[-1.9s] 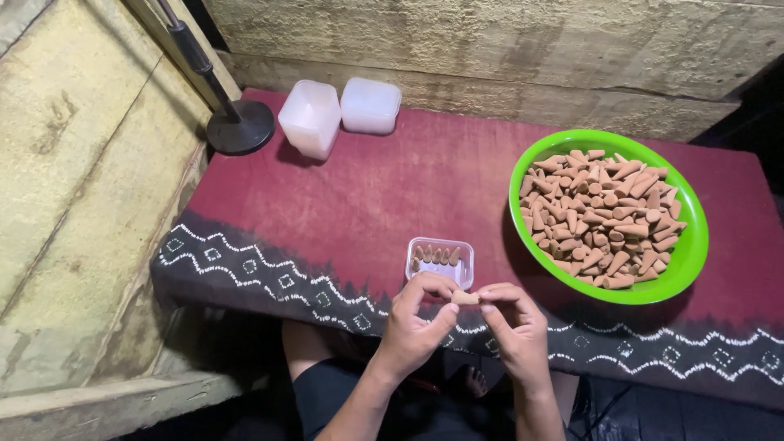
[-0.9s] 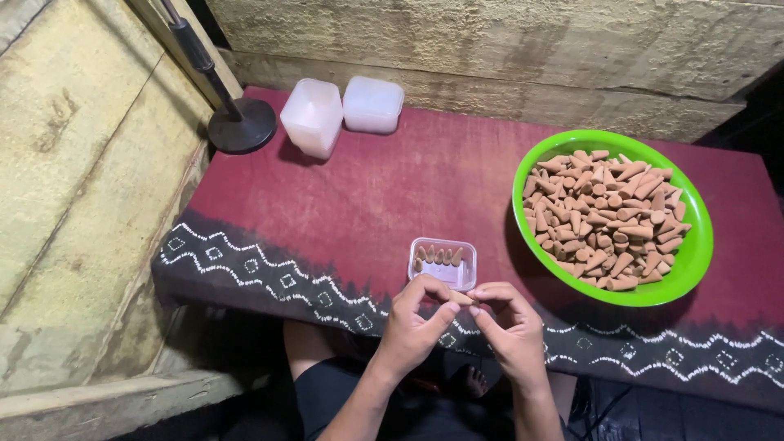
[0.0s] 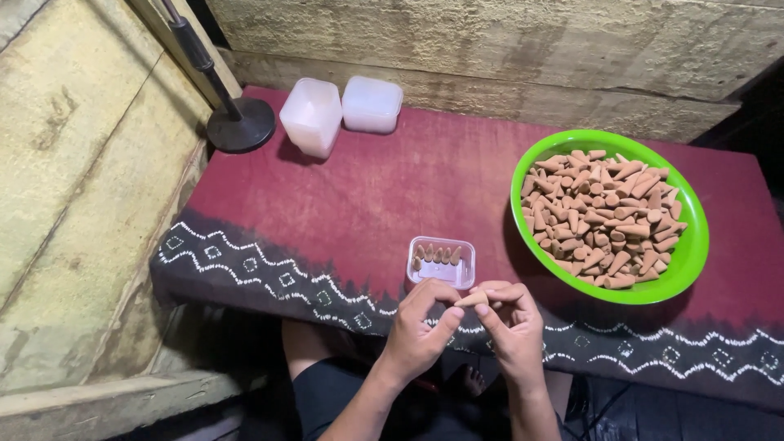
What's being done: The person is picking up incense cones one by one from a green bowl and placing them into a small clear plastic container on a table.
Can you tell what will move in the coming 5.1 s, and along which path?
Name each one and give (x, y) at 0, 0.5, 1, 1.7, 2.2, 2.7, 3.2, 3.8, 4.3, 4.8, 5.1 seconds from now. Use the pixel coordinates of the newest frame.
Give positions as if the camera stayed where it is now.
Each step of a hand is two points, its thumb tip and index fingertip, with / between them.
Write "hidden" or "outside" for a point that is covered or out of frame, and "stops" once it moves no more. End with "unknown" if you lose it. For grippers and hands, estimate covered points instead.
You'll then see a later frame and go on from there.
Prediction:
brown incense cone: (473, 299) (457, 304) (474, 301) (461, 297) (480, 291) (441, 269) (433, 268) stops
left hand: (460, 308)/(459, 307) (454, 300)/(455, 306) (467, 314)/(468, 299) (455, 298)/(465, 298) (414, 274)/(405, 247) (438, 304)/(422, 237) (433, 294)/(421, 238) stops
right hand: (479, 307)/(490, 299) (451, 321)/(460, 282) (470, 320)/(476, 285) (476, 301)/(472, 300) (489, 294)/(491, 293) (450, 275)/(448, 268) (436, 270)/(438, 264) (433, 271)/(432, 263) (433, 277)/(433, 262) (436, 277)/(437, 263) (441, 274)/(438, 258)

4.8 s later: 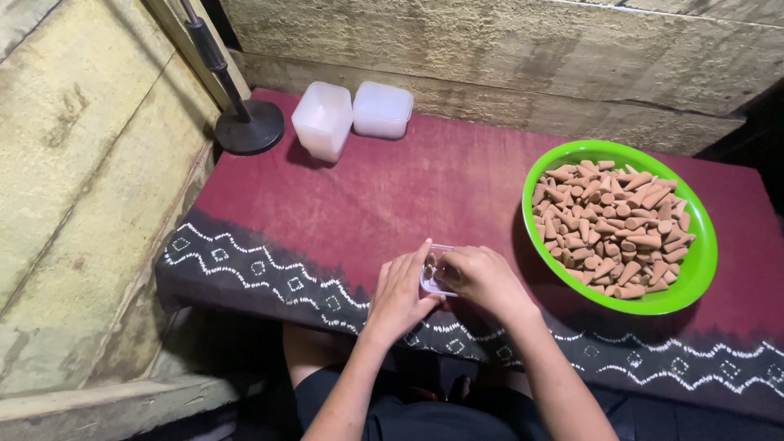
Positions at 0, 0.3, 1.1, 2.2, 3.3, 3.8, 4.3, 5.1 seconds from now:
brown incense cone: hidden hidden hidden hidden hidden hidden (672, 248) (493, 298)
left hand: (442, 302)/(428, 240) (442, 302)/(427, 241) (438, 302)/(423, 239) (437, 302)/(426, 241) (417, 268)/(416, 266) (630, 257)/(615, 262) (624, 266)/(622, 262) (477, 301)/(480, 302)
right hand: (444, 284)/(444, 269) (450, 281)/(447, 265) (461, 304)/(484, 254) (462, 301)/(478, 260) (590, 305)/(579, 297) (670, 236)/(679, 208) (662, 254)/(681, 242) (502, 304)/(501, 291)

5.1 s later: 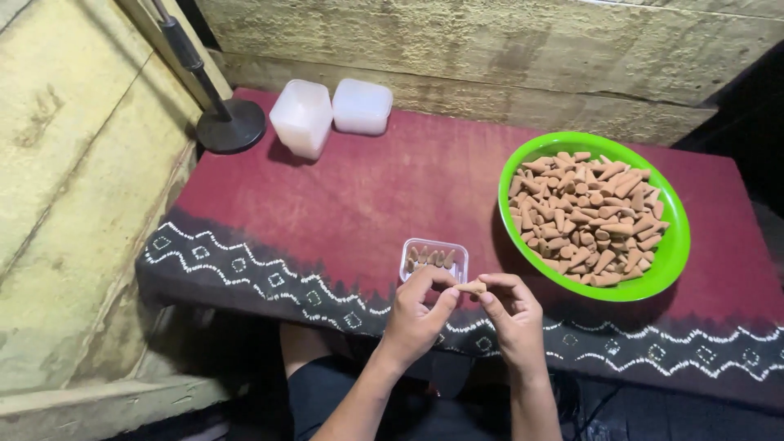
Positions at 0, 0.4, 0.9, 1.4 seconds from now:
right hand: (481, 293)/(481, 280) (463, 301)/(467, 291) (465, 307)/(468, 288) (460, 309)/(473, 278)

